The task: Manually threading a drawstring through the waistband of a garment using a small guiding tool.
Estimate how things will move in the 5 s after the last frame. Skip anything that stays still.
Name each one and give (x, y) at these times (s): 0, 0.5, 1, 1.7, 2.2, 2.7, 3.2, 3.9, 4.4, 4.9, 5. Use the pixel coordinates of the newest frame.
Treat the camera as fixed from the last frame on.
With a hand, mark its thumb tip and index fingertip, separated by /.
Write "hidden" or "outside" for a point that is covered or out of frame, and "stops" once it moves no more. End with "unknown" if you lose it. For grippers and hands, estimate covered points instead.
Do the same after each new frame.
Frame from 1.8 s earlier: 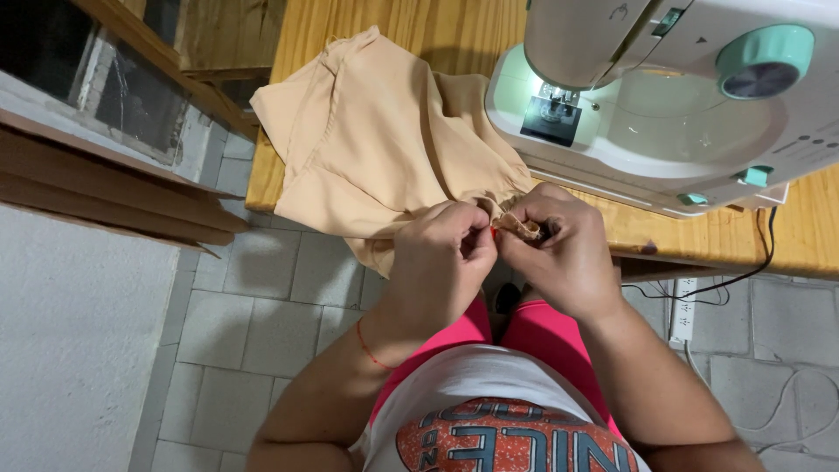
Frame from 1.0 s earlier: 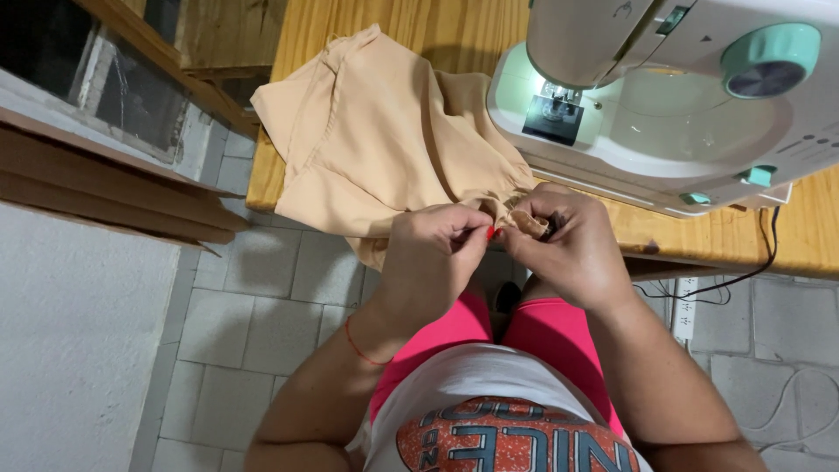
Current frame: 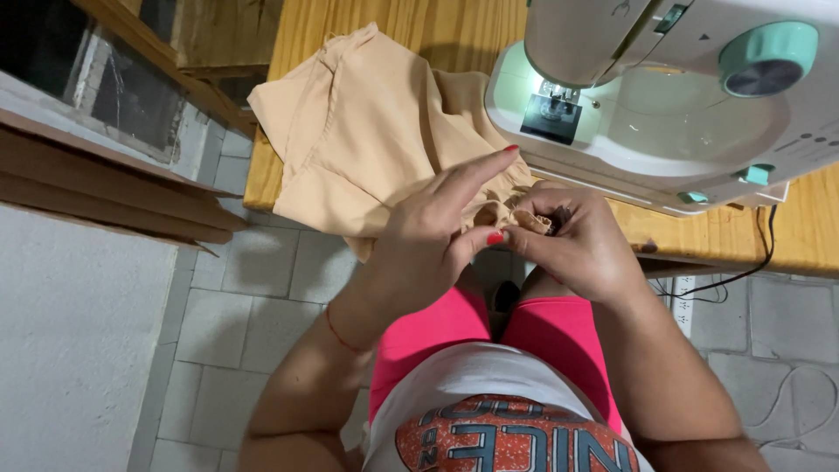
red and black scissors: (558, 220) (562, 221) (563, 269) (577, 281) (647, 276) stops
left hand: (493, 227)/(512, 157) (491, 237)/(491, 230) (490, 244)/(493, 239) (491, 245)/(486, 251) (504, 239)/(505, 241) (508, 238)/(502, 242) (507, 240)/(504, 245) (507, 242)/(502, 248) (502, 245)/(500, 250) stops
right hand: (504, 229)/(542, 243) (499, 233)/(510, 232) (504, 215)/(510, 216) (558, 267)/(533, 204) (535, 257)/(519, 258) (536, 256)/(519, 256) (533, 254)/(515, 256) (529, 257)/(512, 261) (529, 258)/(513, 265) stops

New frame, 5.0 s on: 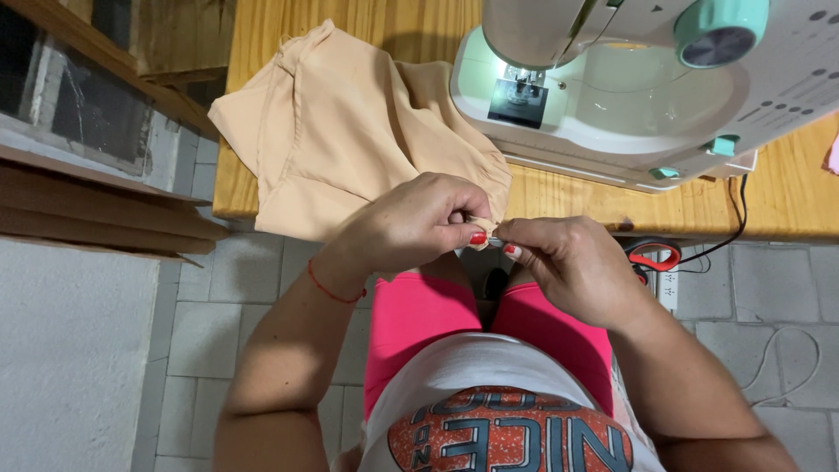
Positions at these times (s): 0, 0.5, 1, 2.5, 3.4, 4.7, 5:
red and black scissors: (623, 253) (630, 264) (542, 271) (537, 285) (534, 269) (545, 283) (547, 284)
left hand: (476, 236)/(472, 242) (471, 234)/(469, 240) (471, 234)/(477, 232) (461, 236)/(471, 237) (458, 232)/(465, 236) (467, 232)/(465, 236) (466, 234)/(469, 236)
right hand: (506, 244)/(496, 253) (514, 226)/(494, 229) (480, 246)/(484, 235) (478, 235)/(480, 235) (476, 248)/(482, 246) (483, 233)/(485, 232) (479, 236)/(484, 238)

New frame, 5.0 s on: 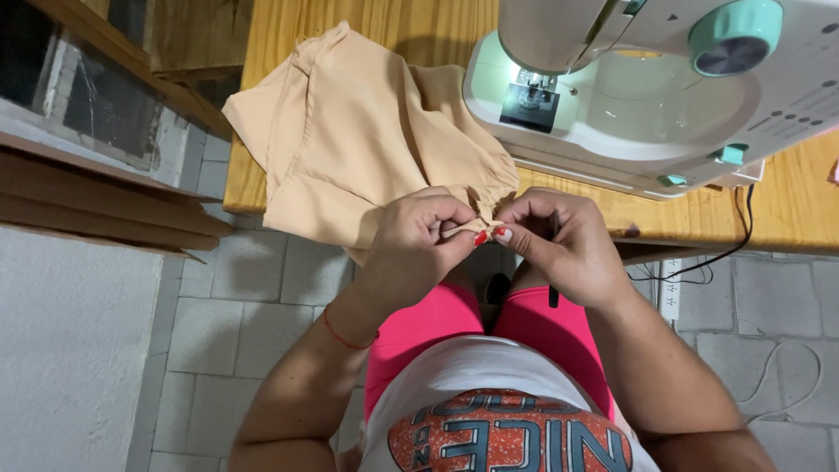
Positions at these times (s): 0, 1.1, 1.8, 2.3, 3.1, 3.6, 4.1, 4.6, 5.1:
red and black scissors: (553, 286) (545, 274) (544, 275) (545, 294) (635, 249) stops
left hand: (475, 235)/(478, 237) (483, 237)/(479, 238) (484, 236)/(484, 238) (493, 230)/(490, 234) (485, 234)/(483, 235) stops
right hand: (488, 236)/(492, 239) (488, 229)/(491, 229) (489, 224)/(493, 228) (488, 218)/(487, 218) (513, 245)/(514, 235) (509, 241)/(504, 238) (511, 239)/(502, 234) (514, 242)/(504, 235) (519, 238)/(507, 234)

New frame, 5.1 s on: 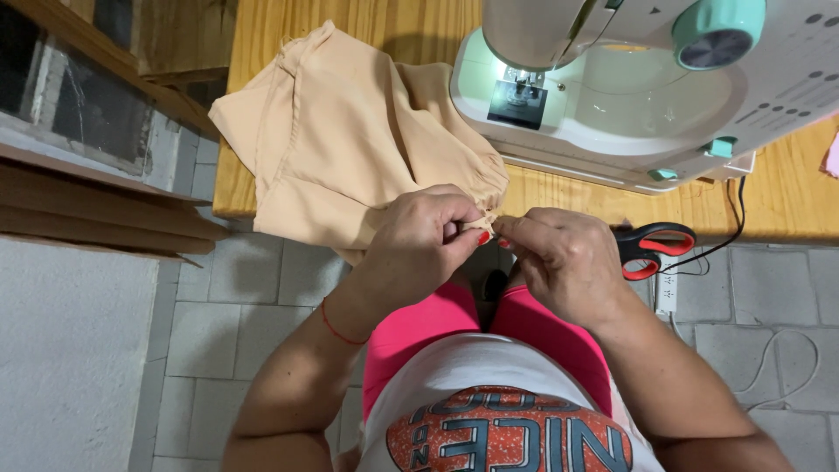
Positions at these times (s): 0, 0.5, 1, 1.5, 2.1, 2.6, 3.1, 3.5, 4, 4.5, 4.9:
red and black scissors: (623, 245) (564, 282) (544, 278) (550, 243) (517, 272) (522, 270) (526, 267) stops
right hand: (510, 237)/(498, 233) (495, 241)/(494, 240) (485, 234)/(490, 234) (486, 233)/(487, 229) (480, 242)/(482, 238) (487, 236)/(486, 235) (484, 231)/(487, 225) (486, 231)/(490, 220) (484, 232)/(487, 222) stops

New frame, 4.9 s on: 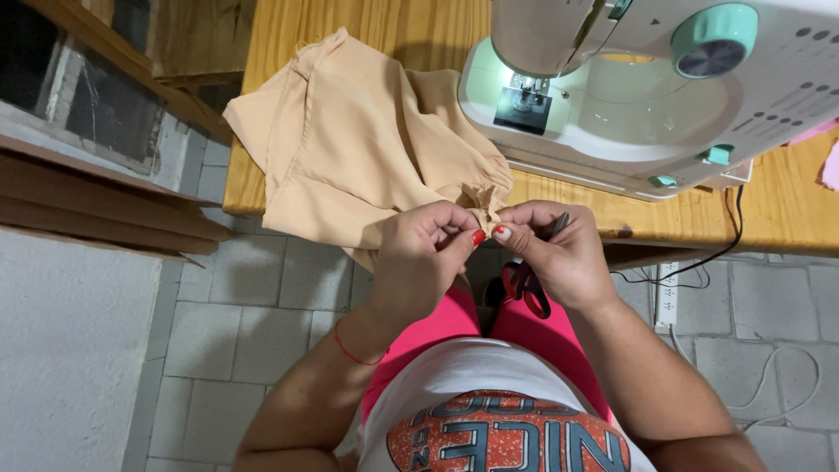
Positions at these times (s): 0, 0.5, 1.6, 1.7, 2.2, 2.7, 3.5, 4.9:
red and black scissors: (532, 267) (535, 264) (534, 263) (530, 266) (518, 277) (540, 233) (619, 250) (634, 256)
left hand: (474, 236)/(482, 233) (485, 234)/(463, 210) (475, 235)/(472, 240) (476, 235)/(471, 240) (486, 233)/(482, 237) (474, 224)/(473, 229) (488, 232)/(483, 238) (487, 232)/(480, 237)
right hand: (485, 225)/(487, 221) (491, 227)/(494, 220) (490, 227)/(493, 220) (488, 228)/(490, 220) (489, 220)/(490, 225) (547, 232)/(510, 205) (507, 239)/(508, 233) (530, 222)/(518, 218)

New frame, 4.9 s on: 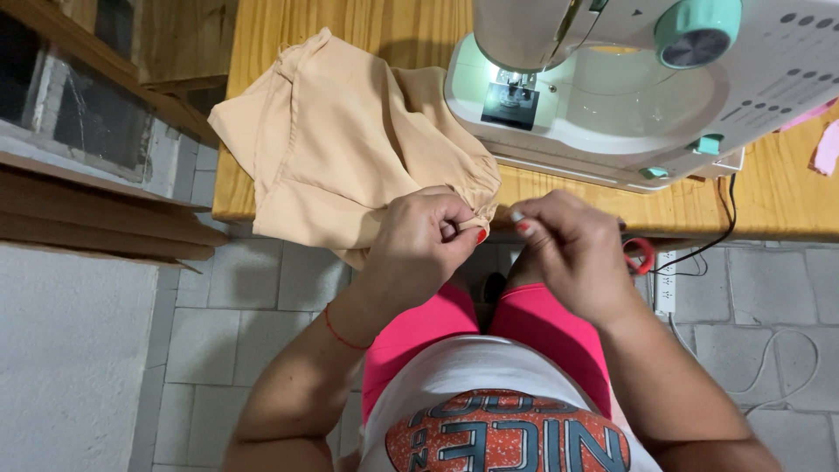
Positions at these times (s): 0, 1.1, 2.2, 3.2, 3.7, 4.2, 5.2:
red and black scissors: (625, 252) (535, 278) hidden hidden hidden (552, 234) (523, 265)
right hand: (521, 220)/(508, 217) (480, 231)/(480, 236) (485, 236)/(485, 228) (486, 240)/(485, 236) (483, 238)/(484, 235) (487, 238)/(488, 236) (482, 213)/(468, 209)

